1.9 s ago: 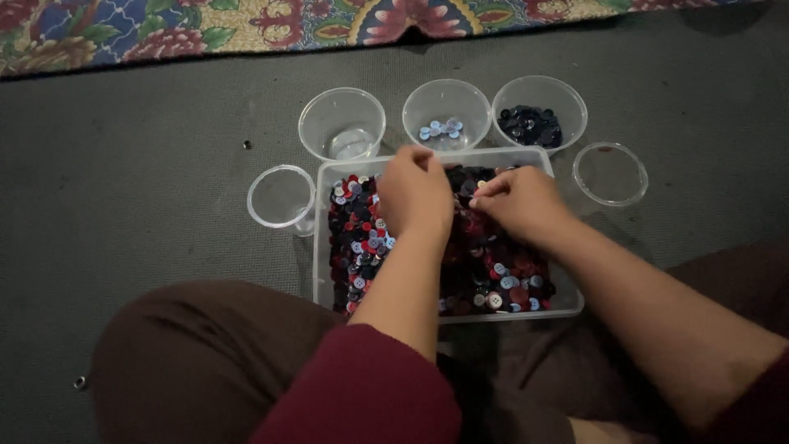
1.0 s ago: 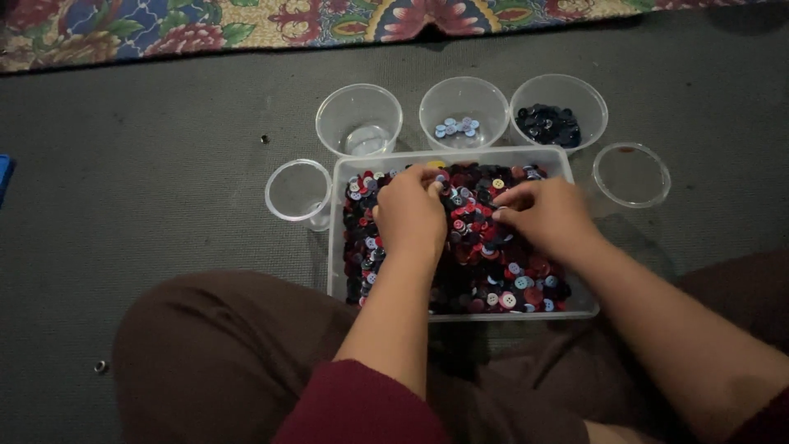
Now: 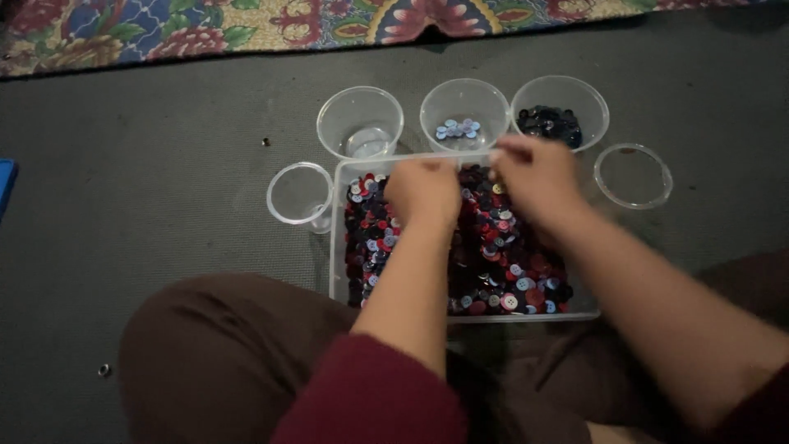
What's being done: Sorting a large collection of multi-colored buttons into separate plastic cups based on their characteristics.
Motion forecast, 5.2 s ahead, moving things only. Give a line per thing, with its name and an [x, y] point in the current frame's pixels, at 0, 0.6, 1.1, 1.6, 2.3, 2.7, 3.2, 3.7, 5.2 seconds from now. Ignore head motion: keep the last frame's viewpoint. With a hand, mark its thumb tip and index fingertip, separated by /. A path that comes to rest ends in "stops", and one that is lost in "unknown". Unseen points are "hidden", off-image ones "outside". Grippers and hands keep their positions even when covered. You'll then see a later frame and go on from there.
pale lavender button: hidden hidden hidden hidden [478, 214] [496, 125] hidden hidden hidden
left hand: [443, 170]/[444, 170] [443, 200]/[449, 193] [448, 209]/[441, 204] [444, 202]/[438, 204] [447, 199]/[445, 203] [451, 200]/[443, 204] [484, 216]/[487, 205] [423, 236]/[422, 227] [452, 236]/[451, 239]
right hand: [492, 166]/[490, 150] [475, 212]/[475, 200] [476, 220]/[479, 205] [481, 221]/[485, 214] [483, 216]/[489, 203] [497, 120]/[505, 115] [508, 221]/[493, 208] [519, 228]/[501, 216] [509, 216]/[507, 205]

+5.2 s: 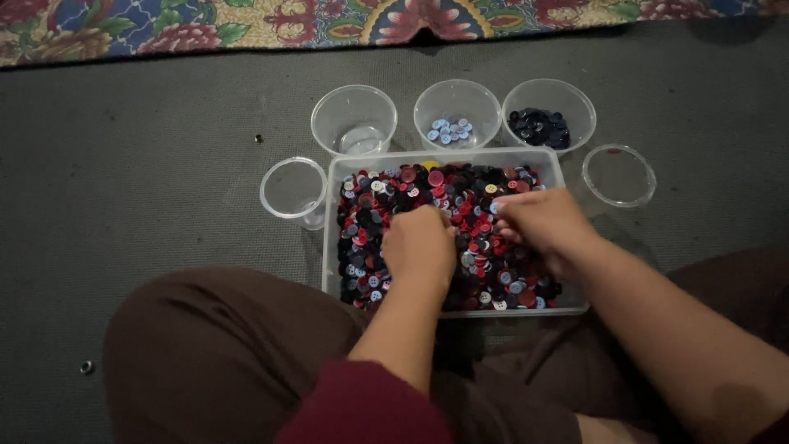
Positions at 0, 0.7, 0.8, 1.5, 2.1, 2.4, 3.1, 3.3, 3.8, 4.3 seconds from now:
light blue button: hidden hidden hidden hidden hidden hidden [482, 213] [478, 187] hidden hidden
left hand: [446, 233]/[445, 236] [445, 169]/[447, 170] [455, 148]/[448, 144] [466, 264]/[469, 251] [462, 246]/[463, 241] [451, 241]/[449, 239] [452, 244]/[449, 242] [448, 236]/[447, 234] [440, 204]/[435, 208] [461, 218]/[457, 210]
right hand: [502, 214]/[500, 204] [499, 202]/[498, 188] [494, 216]/[492, 203] [507, 238]/[497, 230] [501, 247]/[488, 241] [489, 268]/[481, 243] [484, 228]/[488, 214] [486, 192]/[489, 189] [475, 167]/[474, 153] [496, 243]/[492, 230]

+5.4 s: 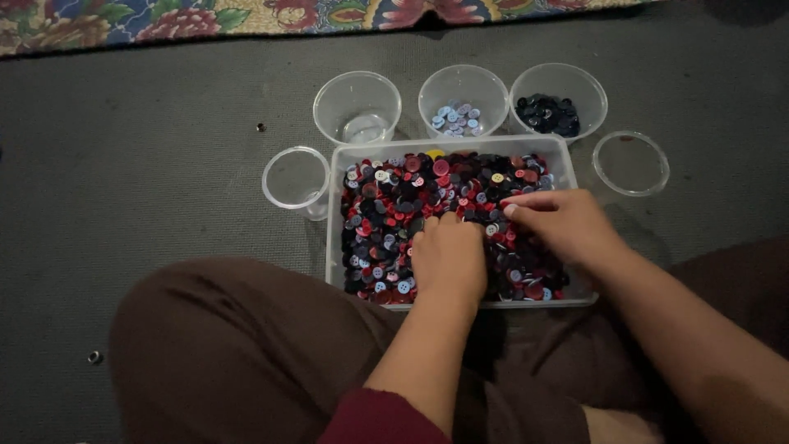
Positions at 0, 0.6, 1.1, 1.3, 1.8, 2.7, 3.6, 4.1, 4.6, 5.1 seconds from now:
light blue button: hidden hidden [493, 178] [496, 99] hidden hidden hidden hidden hidden hidden
left hand: [468, 243]/[477, 240] [463, 230]/[460, 231] [456, 233]/[456, 233] [463, 236]/[466, 239] [459, 122]/[443, 122] [422, 247]/[411, 239] [484, 285]/[443, 227] [443, 210]/[415, 184] [467, 272]/[452, 242] [449, 260]/[454, 251]
right hand: [509, 214]/[508, 204] [513, 192]/[509, 193] [502, 181]/[502, 183] [500, 106]/[496, 109] [516, 205]/[511, 196] [497, 255]/[487, 242] [489, 281]/[506, 253] [479, 240]/[485, 195] [487, 275]/[484, 239] [500, 275]/[496, 260]

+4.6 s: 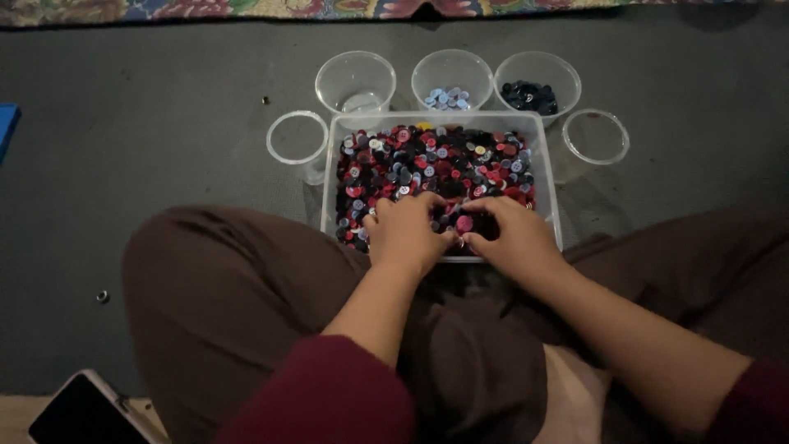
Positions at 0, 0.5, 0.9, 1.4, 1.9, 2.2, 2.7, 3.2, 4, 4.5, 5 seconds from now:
large pink button: [465, 223] [473, 253] [488, 241] hidden hidden hidden hidden hidden hidden hidden hidden
left hand: [452, 234]/[440, 211] [437, 222]/[442, 217] [440, 217]/[437, 217] [455, 227]/[444, 224] [439, 220]/[446, 217] [447, 219]/[458, 216] [459, 214]/[455, 211] [441, 122]/[440, 134] [453, 211]/[451, 205] [449, 208]/[445, 203] [445, 210]/[443, 206]
right hand: [470, 240]/[468, 209] [481, 243]/[478, 231] [491, 226]/[490, 212] [468, 239]/[462, 213] [471, 230]/[473, 222] [490, 225]/[490, 217] [479, 139]/[474, 139] [495, 177]/[496, 165] [479, 245]/[473, 236] [485, 227]/[489, 219] [489, 220]/[487, 214]

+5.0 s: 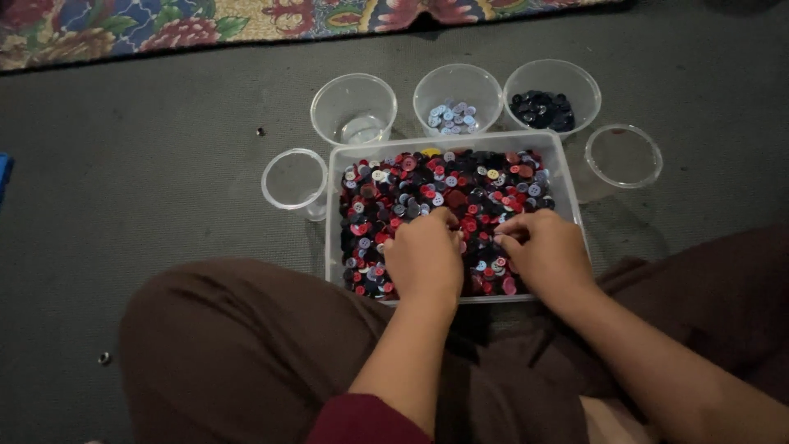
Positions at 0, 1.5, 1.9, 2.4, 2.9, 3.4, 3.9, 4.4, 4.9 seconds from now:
pale lavender button: hidden hidden hidden hidden hidden hidden hidden [481, 220] [485, 140]
left hand: [456, 238]/[454, 233] [492, 217]/[505, 209] [447, 232]/[441, 225] [455, 227]/[451, 224] [451, 237]/[449, 233] [442, 243]/[444, 242] [463, 223]/[462, 216] [467, 227]/[466, 220] [455, 226]/[453, 225]
right hand: [506, 243]/[502, 236] [507, 238]/[513, 220] [510, 230]/[510, 226] [514, 238]/[513, 221] [523, 223]/[517, 219] [499, 130]/[501, 122] [484, 220]/[476, 209] [486, 218]/[484, 216] [491, 145]/[496, 146]

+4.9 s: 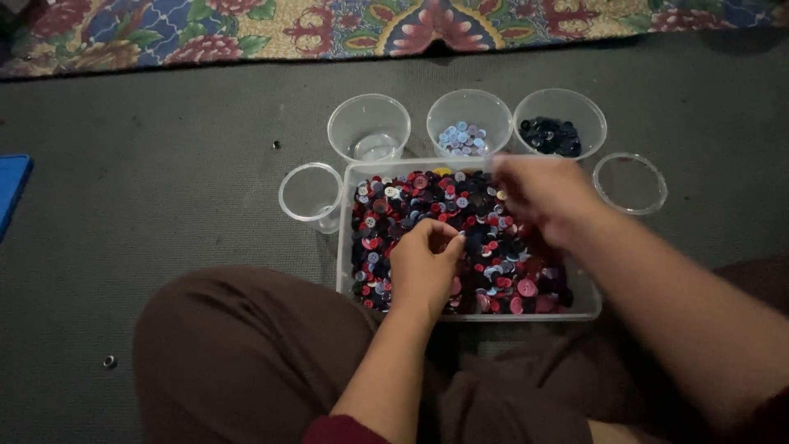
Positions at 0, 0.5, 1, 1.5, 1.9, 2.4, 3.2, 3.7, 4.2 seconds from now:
left hand: [461, 243]/[458, 242] [462, 198]/[468, 211] [456, 215]/[459, 204] [421, 249]/[427, 244] [446, 250]/[447, 246] [456, 252]/[440, 240] [452, 240]/[440, 233] [461, 264]/[455, 250] [470, 264]/[477, 260]
right hand: [497, 166]/[501, 168] [521, 235]/[511, 214] [480, 246]/[461, 200] [518, 285]/[490, 282] [509, 232]/[502, 228] [493, 240]/[493, 230] [512, 222]/[514, 215] [494, 150]/[507, 128] [495, 255]/[492, 248]

